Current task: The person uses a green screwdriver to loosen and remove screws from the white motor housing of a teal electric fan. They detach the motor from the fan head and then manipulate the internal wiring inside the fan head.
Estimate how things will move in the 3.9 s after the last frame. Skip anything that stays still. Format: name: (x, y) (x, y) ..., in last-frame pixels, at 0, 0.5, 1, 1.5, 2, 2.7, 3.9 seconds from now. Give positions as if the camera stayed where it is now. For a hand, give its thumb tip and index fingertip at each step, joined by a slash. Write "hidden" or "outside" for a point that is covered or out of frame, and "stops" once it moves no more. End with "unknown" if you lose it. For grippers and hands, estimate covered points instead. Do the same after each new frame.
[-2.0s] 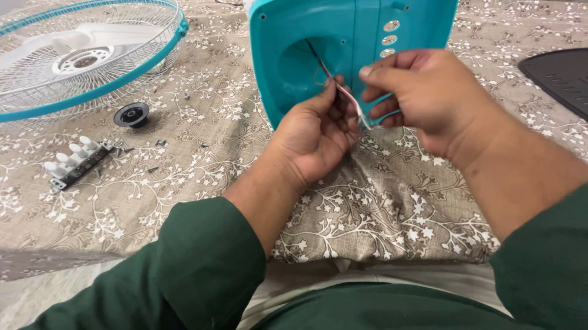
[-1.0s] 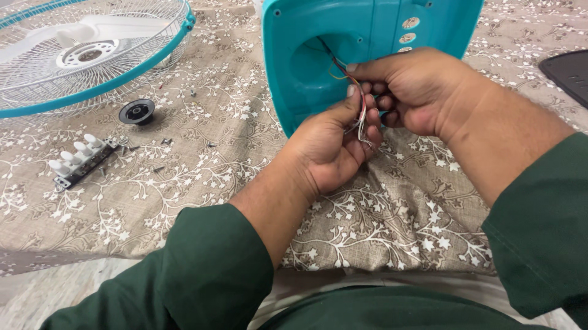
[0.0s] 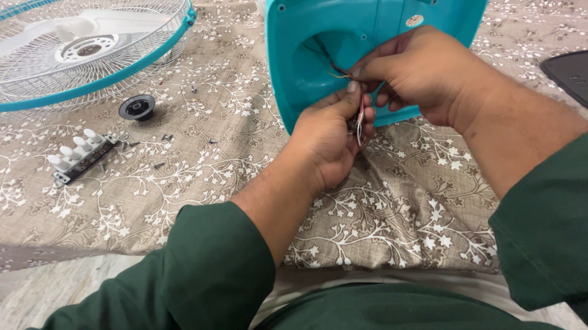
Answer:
right hand: (358, 69)/(354, 73) (354, 67)/(362, 74) (356, 67)/(363, 78) (359, 71)/(366, 80) (353, 77)/(363, 80) (367, 93)/(360, 113) (366, 94)/(364, 96)

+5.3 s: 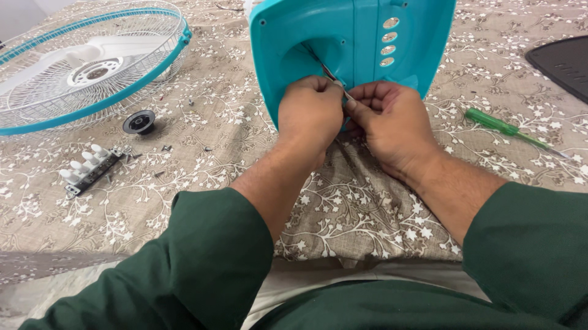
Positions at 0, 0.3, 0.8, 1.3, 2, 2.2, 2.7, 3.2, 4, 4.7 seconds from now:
left hand: (339, 82)/(340, 93) (349, 93)/(351, 102) (331, 75)/(339, 93) (344, 83)/(352, 95) (326, 76)/(335, 87) (325, 72)/(331, 81) (333, 72)/(339, 88) (340, 73)/(346, 93) (348, 79)/(347, 101) (347, 77)/(352, 97)
right hand: (345, 103)/(346, 98) (348, 99)/(347, 97) (358, 90)/(352, 96) (353, 97)/(347, 113) (353, 104)/(348, 123) (353, 103)/(346, 121) (347, 94)/(343, 102) (350, 97)/(348, 99) stops

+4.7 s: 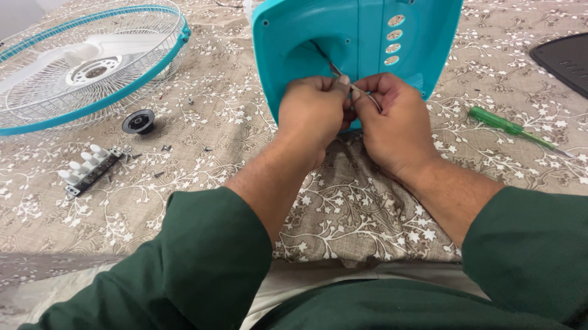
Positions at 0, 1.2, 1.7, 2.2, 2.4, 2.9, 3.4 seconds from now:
bundle of multicolored fan wires: (344, 79) (337, 86) (333, 89) (333, 88) (331, 90) (331, 96) (330, 97)
left hand: (348, 75)/(354, 96) (346, 94)/(345, 103) (342, 94)/(342, 106) (332, 92)/(339, 96) (328, 96)/(339, 102) (335, 116)/(348, 122) (341, 112)/(343, 114)
right hand: (352, 92)/(350, 94) (355, 103)/(357, 105) (350, 115)/(352, 121) (368, 96)/(363, 106) (365, 108)/(364, 120) (362, 104)/(353, 125) (358, 114)/(355, 136)

